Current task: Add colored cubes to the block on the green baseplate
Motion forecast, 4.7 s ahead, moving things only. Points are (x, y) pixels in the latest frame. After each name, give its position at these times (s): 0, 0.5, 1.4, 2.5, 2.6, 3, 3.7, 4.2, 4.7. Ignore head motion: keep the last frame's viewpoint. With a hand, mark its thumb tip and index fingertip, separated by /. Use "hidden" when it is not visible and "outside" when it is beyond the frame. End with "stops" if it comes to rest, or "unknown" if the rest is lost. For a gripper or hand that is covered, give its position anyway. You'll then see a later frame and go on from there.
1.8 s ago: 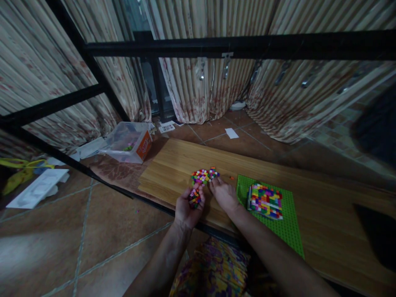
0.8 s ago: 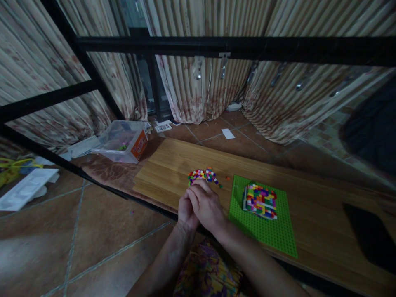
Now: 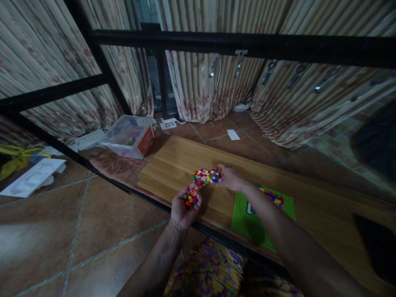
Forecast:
handful of small colored cubes: (192, 198) (193, 197) (194, 197) (197, 194) (195, 195) (193, 198) (195, 197) (204, 189) hidden
left hand: (189, 188)/(192, 186) (191, 189)/(194, 187) (192, 188)/(196, 186) (193, 186)/(197, 182) (192, 186)/(195, 183) (191, 189)/(194, 186) (193, 189)/(196, 187) (201, 180)/(206, 177) unknown
right hand: (217, 185)/(217, 166) (214, 187)/(211, 172) (217, 184)/(212, 181) (223, 183)/(217, 177) (228, 180)/(223, 175) (213, 182)/(220, 179) (211, 182)/(214, 186) (215, 176)/(210, 183) (209, 193)/(210, 199)

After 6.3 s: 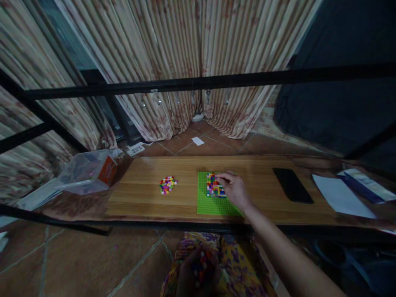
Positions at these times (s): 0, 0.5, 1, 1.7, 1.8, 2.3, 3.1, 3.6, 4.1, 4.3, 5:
handful of small colored cubes: (203, 266) (204, 258) (203, 256) (208, 249) (209, 250) (210, 253) (209, 251) stops
left hand: (204, 248)/(205, 251) (204, 243)/(206, 244) (203, 241)/(206, 242) (206, 237)/(210, 235) (207, 236)/(211, 235) (209, 237)/(214, 234) (209, 235)/(215, 236) stops
right hand: (217, 179)/(214, 178) (209, 178)/(207, 181) (211, 180)/(207, 178) (216, 189)/(211, 187) (216, 210)/(210, 208) (219, 245)/(213, 242) (214, 183)/(212, 181) (208, 180)/(206, 180) (207, 181)/(207, 179) (207, 181)/(206, 180) (207, 178)/(208, 173)

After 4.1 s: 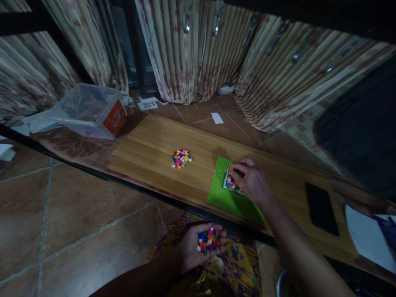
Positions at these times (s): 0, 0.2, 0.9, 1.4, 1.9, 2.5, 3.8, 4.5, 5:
handful of small colored cubes: (208, 241) (208, 240) (207, 239) (207, 240) (206, 242) (208, 240) (210, 247) (211, 260) (211, 268)
left hand: (212, 226)/(220, 230) (211, 226)/(220, 230) (211, 225)/(220, 229) (211, 225)/(219, 228) (210, 226)/(218, 230) (211, 226)/(218, 227) (217, 234)/(221, 238) (219, 246)/(219, 260) (222, 255)/(219, 264)
right hand: (231, 171)/(229, 168) (232, 172)/(229, 169) (230, 168)/(231, 162) (229, 168)/(231, 164) (229, 167)/(229, 163) (233, 234)/(225, 227) (234, 235)/(230, 226) (227, 250)/(224, 245) (227, 256)/(220, 256)

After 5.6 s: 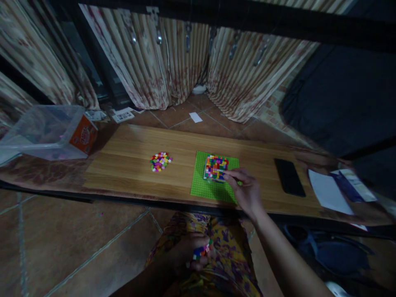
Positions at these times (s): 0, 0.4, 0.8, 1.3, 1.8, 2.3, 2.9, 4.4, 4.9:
handful of small colored cubes: (203, 251) (200, 252) (200, 250) (201, 249) (202, 244) stops
left hand: (212, 239)/(210, 248) (210, 236)/(210, 248) (210, 234)/(211, 249) (211, 235)/(210, 247) (207, 232)/(209, 243) (208, 231)/(208, 247) (207, 232)/(209, 243) (209, 228)/(210, 239) (209, 228)/(211, 237)
right hand: (226, 176)/(223, 175) (214, 162)/(213, 161) (211, 162)/(212, 161) (210, 162)/(210, 162) (213, 219)/(207, 219) (209, 234)/(208, 242) (215, 163)/(214, 162) (212, 159)/(212, 157) (226, 195)/(221, 192)

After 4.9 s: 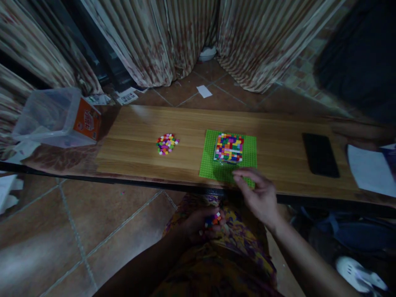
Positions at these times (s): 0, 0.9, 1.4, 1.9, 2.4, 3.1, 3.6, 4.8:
right hand: (239, 177)/(234, 174) (217, 219)/(214, 219) (220, 214)/(218, 216) (244, 157)/(241, 155) (231, 141)/(226, 142) (237, 138)/(231, 139) (228, 142)/(227, 144) (224, 139)/(224, 141)

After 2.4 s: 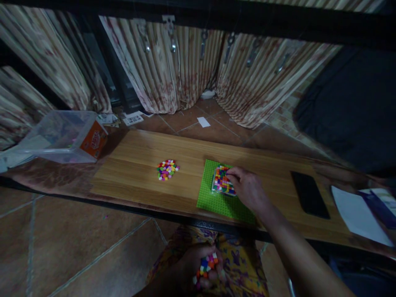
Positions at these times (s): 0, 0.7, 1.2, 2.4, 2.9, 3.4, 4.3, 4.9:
handful of small colored cubes: (207, 266) (206, 267) (207, 268) (206, 268) (206, 267) (206, 263) (209, 248) (210, 253)
left hand: (214, 248)/(219, 262) (215, 248)/(218, 263) (215, 248)/(219, 264) (215, 249)/(220, 264) (216, 248)/(220, 263) (210, 247)/(215, 258) (212, 233)/(215, 236) (214, 236)/(217, 242)
right hand: (229, 175)/(225, 175) (235, 174)/(229, 172) (227, 176)/(225, 177) (223, 172)/(223, 173) (223, 173)/(221, 168) (243, 172)/(240, 167) (209, 280)/(204, 266) (238, 236)/(234, 230)

